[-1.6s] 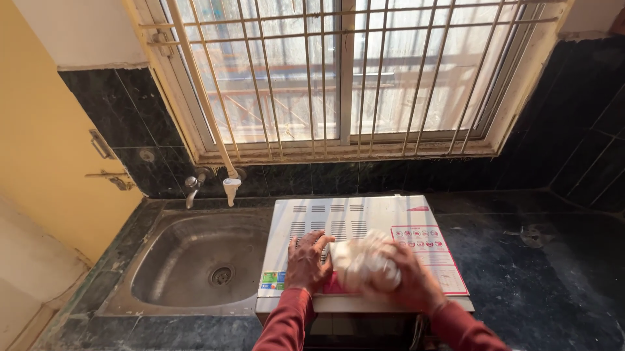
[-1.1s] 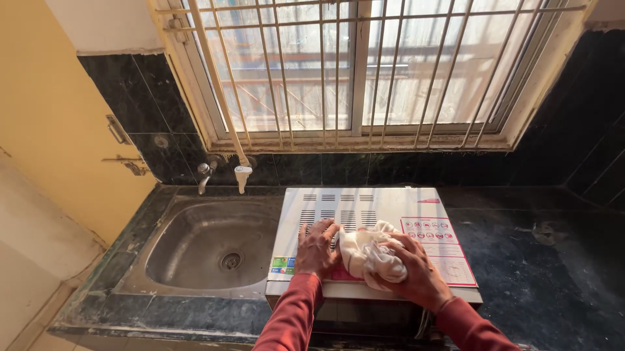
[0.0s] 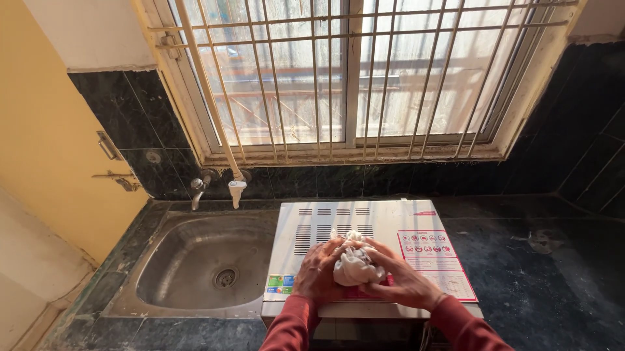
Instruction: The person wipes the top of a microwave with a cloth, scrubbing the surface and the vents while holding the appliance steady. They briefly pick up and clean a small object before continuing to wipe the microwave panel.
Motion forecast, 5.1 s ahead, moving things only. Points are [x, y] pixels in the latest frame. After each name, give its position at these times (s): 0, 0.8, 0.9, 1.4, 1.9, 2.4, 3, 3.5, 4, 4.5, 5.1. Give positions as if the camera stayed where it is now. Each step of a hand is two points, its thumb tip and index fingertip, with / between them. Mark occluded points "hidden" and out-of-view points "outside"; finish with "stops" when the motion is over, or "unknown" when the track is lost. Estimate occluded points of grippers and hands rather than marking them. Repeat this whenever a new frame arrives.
crumpled white cloth: [355, 263] [305, 231] [326, 240] [333, 249] [353, 259] [350, 243] [394, 243] [405, 236] [398, 234] [394, 244] [386, 262]
left hand: [358, 286]/[353, 242] [318, 244]/[309, 222] [331, 257]/[317, 229] [333, 259]/[326, 238] [339, 280]/[339, 247] [350, 256]/[350, 231] [334, 254]/[327, 238] [334, 254]/[327, 239] [334, 254]/[327, 239] [333, 256]/[327, 239] [340, 268]/[329, 242]
right hand: [362, 291]/[358, 249] [380, 272]/[380, 262] [379, 272]/[380, 262] [380, 273]/[380, 263] [380, 273]/[380, 262] [371, 286]/[384, 237] [389, 265]/[397, 242] [403, 265]/[412, 239] [398, 261]/[409, 233] [391, 268]/[400, 242] [388, 286]/[399, 251]

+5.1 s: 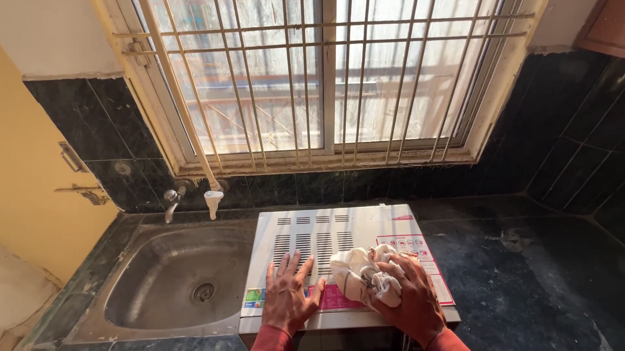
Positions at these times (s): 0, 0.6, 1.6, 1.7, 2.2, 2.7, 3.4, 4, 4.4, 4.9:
crumpled white cloth: [367, 274] [366, 272] [384, 236] [362, 252] [376, 240] [370, 241] [382, 271] [392, 248] [403, 250] [399, 253]
left hand: [321, 282]/[310, 255] [322, 279]/[311, 253] [322, 278]/[310, 253] [322, 277]/[309, 254] [316, 271]/[309, 257] stops
right hand: [370, 298]/[380, 262] [372, 290]/[381, 260] [371, 262]/[384, 239] [363, 274]/[385, 246] [370, 262]/[389, 234] [365, 265]/[382, 239] [398, 282]/[382, 256] [379, 268]/[383, 245] [392, 263]/[400, 243] [396, 264]/[403, 243]

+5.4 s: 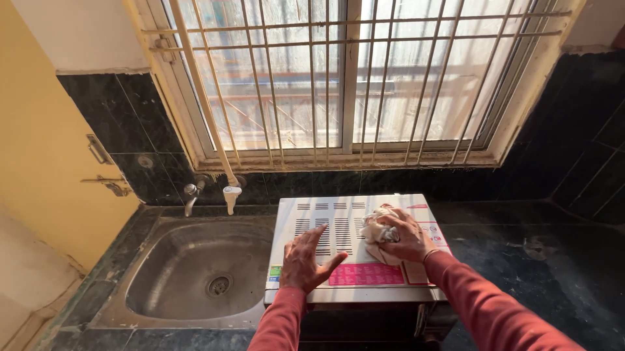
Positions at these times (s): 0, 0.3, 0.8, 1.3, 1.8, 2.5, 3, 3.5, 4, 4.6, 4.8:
crumpled white cloth: [382, 229] [338, 247] [302, 230] [303, 226] [316, 231] [314, 229] [303, 224] [314, 228] [344, 242] [332, 235] [346, 243]
left hand: [345, 257]/[324, 227] [348, 281]/[330, 219] [320, 244]/[306, 222] [324, 246]/[305, 220] [333, 247]/[313, 225] [327, 253]/[313, 225] [323, 249]/[303, 222] [320, 255]/[307, 227] [335, 262]/[327, 229] [339, 259]/[325, 225] [344, 269]/[333, 231]
right hand: [381, 243]/[382, 218] [334, 259]/[338, 216] [391, 263]/[391, 242] [399, 259]/[399, 244] [399, 258]/[400, 244] [400, 259]/[400, 244] [400, 259]/[400, 244] [400, 259]/[400, 245] [401, 261]/[401, 247] [368, 277]/[374, 233] [357, 282]/[360, 232]

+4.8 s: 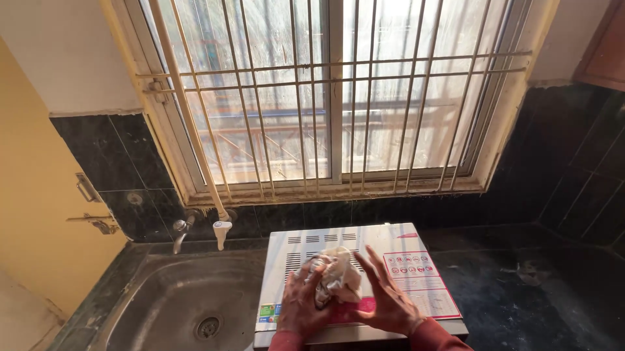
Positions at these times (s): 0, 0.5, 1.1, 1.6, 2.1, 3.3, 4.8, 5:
crumpled white cloth: [336, 274] [353, 267] [397, 249] [394, 253] [384, 263] [390, 255] [328, 278] [286, 260]
left hand: [335, 301]/[322, 262] [332, 285]/[312, 252] [326, 283]/[323, 273] [322, 281]/[318, 272] [320, 281]/[318, 273] [320, 284]/[318, 272] [327, 294]/[311, 259] [313, 282]/[291, 256]
right hand: [349, 314]/[350, 261] [345, 290]/[353, 256] [385, 272]/[395, 246] [385, 267]/[390, 246] [379, 274]/[388, 251] [370, 276]/[376, 245] [394, 284]/[395, 266] [395, 284]/[395, 266]

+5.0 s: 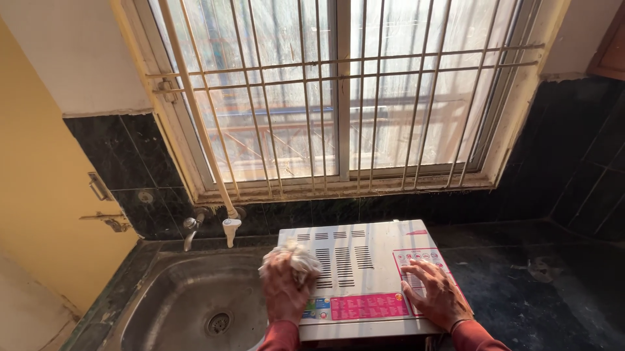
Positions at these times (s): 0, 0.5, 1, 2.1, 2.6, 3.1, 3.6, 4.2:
crumpled white cloth: [294, 259] [317, 255] [331, 255] [400, 265] [405, 267] [407, 265] [403, 279] [397, 264]
left hand: [321, 282]/[298, 256] [335, 271]/[314, 240] [344, 273]/[322, 240] [395, 281]/[387, 246] [379, 272]/[367, 242] [343, 282]/[339, 272] stops
right hand: [404, 285]/[403, 267] [403, 285]/[403, 266] [404, 285]/[404, 267] [404, 288]/[416, 251] [412, 283]/[429, 255] [412, 278]/[424, 249] [413, 289]/[415, 259] [387, 286]/[398, 256]

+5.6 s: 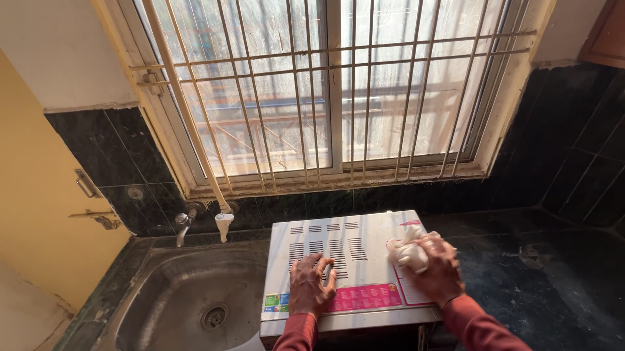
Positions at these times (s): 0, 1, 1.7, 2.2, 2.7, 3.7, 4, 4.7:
crumpled white cloth: [411, 250] [385, 243] [371, 279] [363, 271] [327, 263] [362, 273] [319, 244] [328, 251]
left hand: [333, 271]/[331, 261] [333, 270]/[330, 263] [332, 271]/[330, 264] [332, 273]/[328, 258] [341, 286]/[332, 245] [343, 283]/[353, 258] [326, 262]/[314, 237] [322, 269]/[321, 241]
right hand: [402, 267]/[412, 244] [379, 261]/[391, 237] [372, 293]/[373, 263] [366, 283]/[365, 253] [332, 283]/[330, 250] [386, 269]/[382, 251] stops

